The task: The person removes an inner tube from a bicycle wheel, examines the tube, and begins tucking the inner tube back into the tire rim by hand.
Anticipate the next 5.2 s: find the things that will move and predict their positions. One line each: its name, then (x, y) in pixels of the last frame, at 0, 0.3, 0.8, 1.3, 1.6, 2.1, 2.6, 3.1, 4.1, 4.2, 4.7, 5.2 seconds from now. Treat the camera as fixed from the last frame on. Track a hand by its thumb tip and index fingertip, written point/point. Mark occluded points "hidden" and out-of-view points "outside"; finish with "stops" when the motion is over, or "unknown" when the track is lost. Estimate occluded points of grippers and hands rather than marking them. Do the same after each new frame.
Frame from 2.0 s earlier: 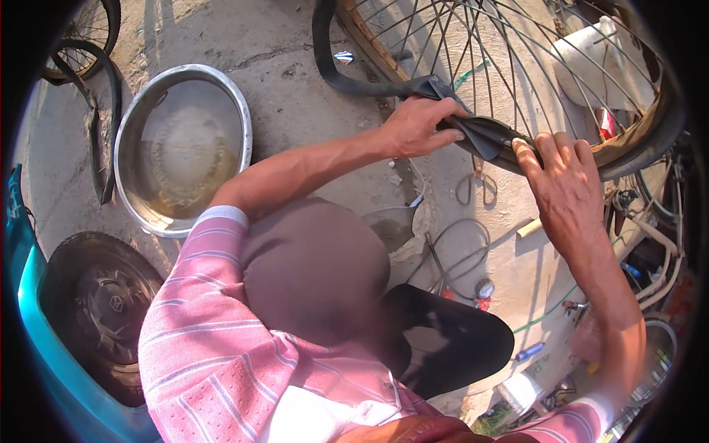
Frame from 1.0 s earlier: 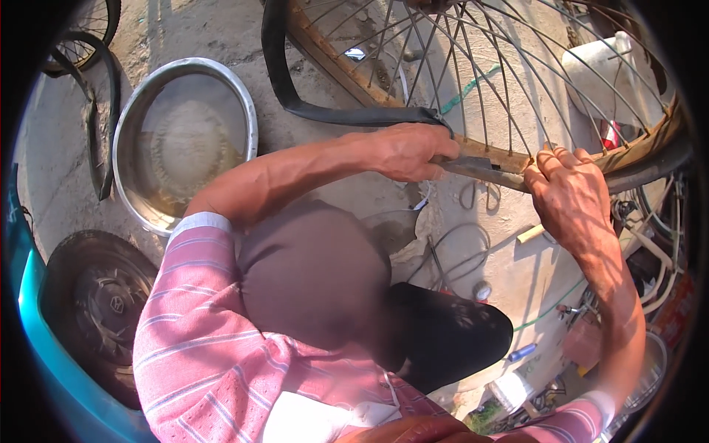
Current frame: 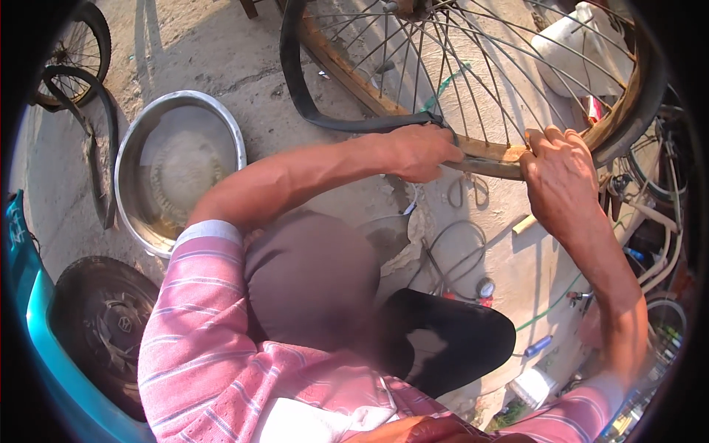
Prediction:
black rubber inner tube: (319, 120) (333, 118) (317, 103) (320, 101) (314, 106) (315, 112) (326, 114) (326, 106) (278, 84) (280, 83) (298, 90) (301, 83)
rusty spoked bicycle wheel with tire: (471, 50) (476, 50) (478, 56) (475, 57) (471, 58) (465, 50) (468, 46) (473, 55) (450, 52) (452, 53) (460, 47) (459, 50)
left hand: (435, 174)/(448, 162) (446, 178)/(462, 164) (419, 139)/(433, 116) (421, 149)/(444, 131) (418, 152)/(427, 142) (420, 160)/(437, 142) (429, 168)/(442, 147) (383, 125)/(385, 111) (390, 127)/(383, 121) (383, 143)/(382, 130) (406, 151)/(413, 136) (382, 127)/(397, 105)
right hand: (534, 171)/(534, 165) (484, 174)/(480, 164) (482, 169)/(479, 164) (475, 168)/(472, 159) (475, 166)/(472, 161) (474, 159)/(475, 154) (451, 162)/(450, 143) (443, 159)/(440, 148) (465, 158)/(464, 154) (468, 160)/(468, 160) (446, 152)/(444, 139) (445, 146)/(443, 141)

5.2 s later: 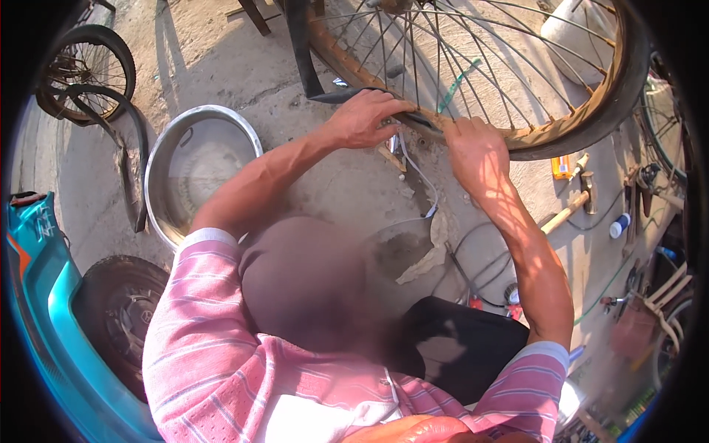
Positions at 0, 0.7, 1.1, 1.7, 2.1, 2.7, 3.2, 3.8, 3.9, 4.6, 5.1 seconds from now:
black rubber inner tube: (314, 92) (333, 107) (337, 90) (304, 62) (292, 76) (313, 88) (305, 94) (322, 105) (320, 104) (324, 87) (347, 91)
rusty spoked bicycle wheel with tire: (460, 44) (448, 35) (460, 44) (460, 47) (446, 49) (448, 39) (441, 41) (415, 18) (419, 17) (421, 17) (444, 26)
left hand: (395, 129)/(408, 107) (421, 147)/(430, 134) (398, 121)/(399, 103) (391, 113)/(395, 104) (390, 137)/(391, 128) (430, 146)/(440, 129) (394, 135)/(401, 123) (421, 133)/(432, 108) (414, 128)/(423, 103) (402, 138)/(399, 128) (429, 141)/(439, 119)
right hand: (457, 143)/(455, 138) (451, 140)/(450, 132) (460, 147)/(458, 141) (468, 152)/(469, 148) (473, 147)/(475, 146) (454, 141)/(452, 133) (456, 138)/(454, 133) (447, 132)/(447, 122) (450, 134)/(451, 125) (454, 143)/(450, 136) (463, 144)/(461, 137)

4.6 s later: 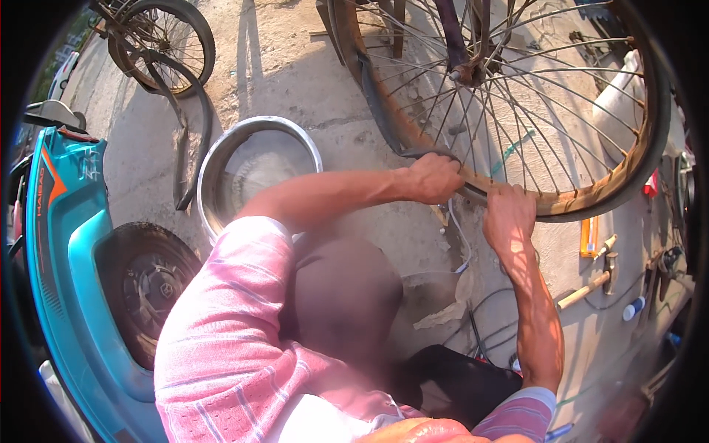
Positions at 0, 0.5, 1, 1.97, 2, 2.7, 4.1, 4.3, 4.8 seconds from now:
black rubber inner tube: (390, 131) (411, 140) (408, 133) (403, 119) (404, 120) (418, 125) (459, 162) (437, 137) (428, 139)
rusty spoked bicycle wheel with tire: (487, 83) (506, 96) (505, 108) (506, 109) (507, 110) (500, 111) (505, 110) (505, 111) (495, 109)
left hand: (450, 194)/(449, 184) (474, 202)/(487, 183) (460, 201)/(463, 192) (441, 158)/(445, 146) (441, 155)/(446, 145) (435, 187)/(437, 179) (452, 161)/(452, 153) (448, 172)/(447, 166) (439, 190)/(440, 183)
right hand: (495, 208)/(494, 201) (504, 210)/(503, 204) (501, 210)/(500, 201) (488, 205)/(487, 199) (487, 207)/(487, 200) (490, 212)/(490, 203) (494, 203)/(492, 199) (494, 204)/(494, 199) (479, 199)/(477, 195)

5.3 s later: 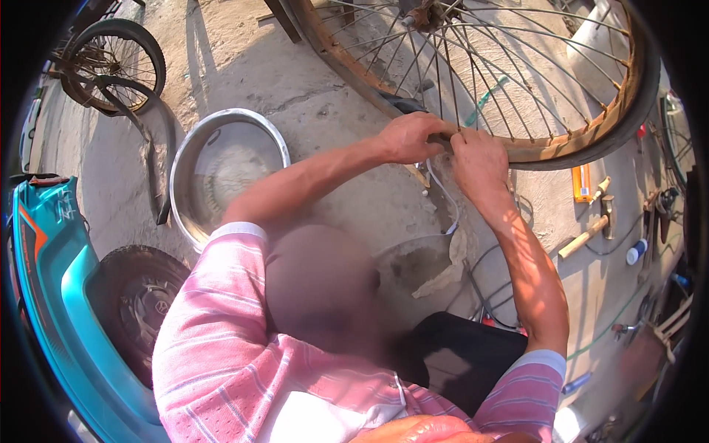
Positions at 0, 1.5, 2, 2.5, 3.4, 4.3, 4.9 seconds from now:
rusty spoked bicycle wheel with tire: (465, 50) (454, 12) (465, 6) (459, 29) (469, 42) (473, 42) (457, 34)
left hand: (443, 151)/(451, 140) (428, 160)/(447, 145) (433, 150)/(444, 139) (422, 157)/(423, 135) (429, 152)/(434, 138) (427, 149)/(440, 130) (418, 147)/(426, 133)
right hand: (460, 150)/(460, 145) (464, 156)/(466, 152) (478, 155)/(481, 151) (477, 153)/(478, 151) (491, 160)/(489, 157) (477, 166)/(476, 162) (494, 162)/(494, 157)

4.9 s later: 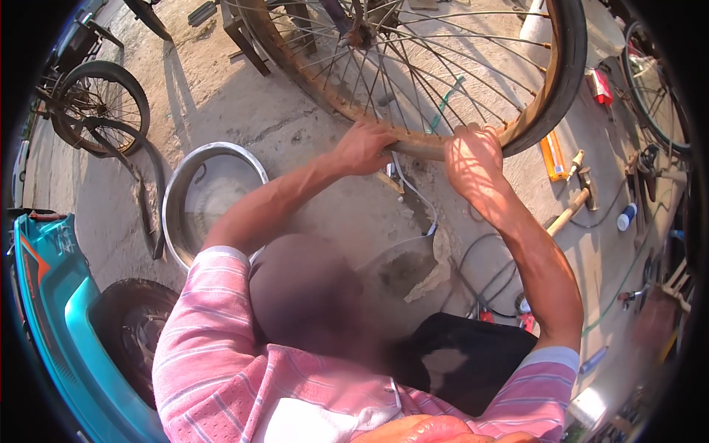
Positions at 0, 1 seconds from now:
rusty spoked bicycle wheel with tire: (404, 47) (406, 19)
left hand: (386, 157)/(392, 144) outside
right hand: (456, 156)/(455, 152) (515, 89)/(532, 91)

